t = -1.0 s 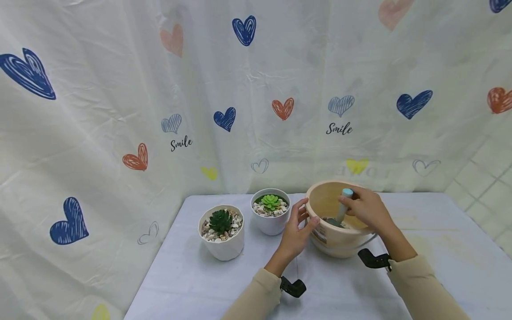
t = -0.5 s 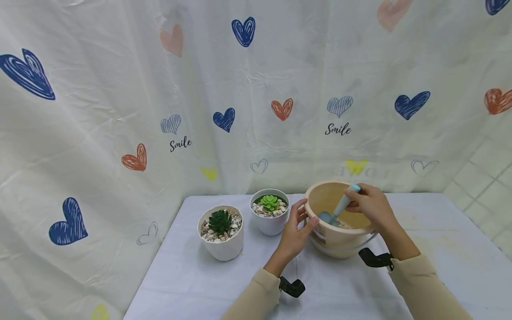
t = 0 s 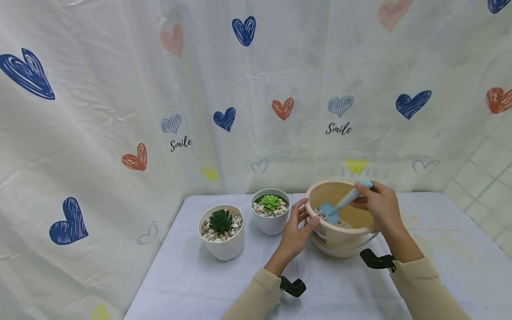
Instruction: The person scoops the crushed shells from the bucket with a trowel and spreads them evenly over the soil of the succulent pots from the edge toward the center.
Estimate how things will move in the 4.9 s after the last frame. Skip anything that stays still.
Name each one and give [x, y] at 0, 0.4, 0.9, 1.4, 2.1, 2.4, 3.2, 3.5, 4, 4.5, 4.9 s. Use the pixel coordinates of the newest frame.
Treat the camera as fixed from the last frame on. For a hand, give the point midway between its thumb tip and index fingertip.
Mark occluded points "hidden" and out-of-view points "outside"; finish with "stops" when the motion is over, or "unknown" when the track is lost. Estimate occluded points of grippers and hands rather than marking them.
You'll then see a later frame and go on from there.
light blue trowel: [345, 202] [347, 198] [355, 198] [356, 197] [356, 196] [357, 195] [341, 181] [327, 181] [319, 182] stops
left hand: [320, 208] [319, 208] [320, 208] [320, 208] [320, 208] [320, 208] [285, 198] [284, 201] [276, 202] stops
right hand: [364, 184] [372, 181] [383, 182] [387, 182] [388, 183] [390, 183] [373, 169] [359, 170] [346, 169] [344, 169] [340, 169]

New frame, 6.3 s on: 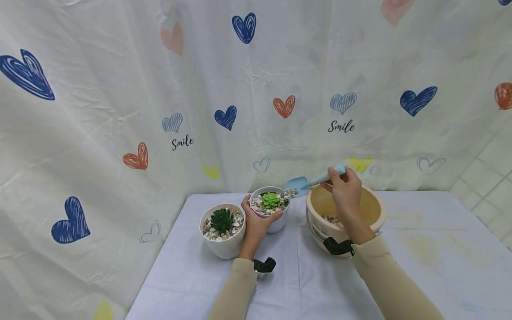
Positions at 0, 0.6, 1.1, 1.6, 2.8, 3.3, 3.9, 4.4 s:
right hand: [337, 168] [339, 167] [339, 167] [338, 167] [330, 167] [331, 167] [326, 167] [324, 168]

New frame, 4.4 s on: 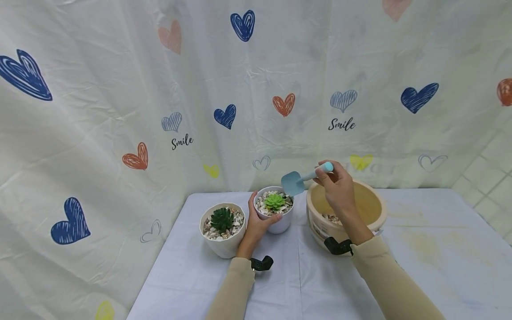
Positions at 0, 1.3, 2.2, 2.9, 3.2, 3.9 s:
light blue trowel: [306, 177] [312, 176] [366, 189] [356, 209] [357, 212] [366, 213]
left hand: [275, 203] [274, 202] [310, 204] [326, 207] stops
right hand: [324, 167] [332, 164] [394, 177] [366, 193] [369, 197] [385, 197]

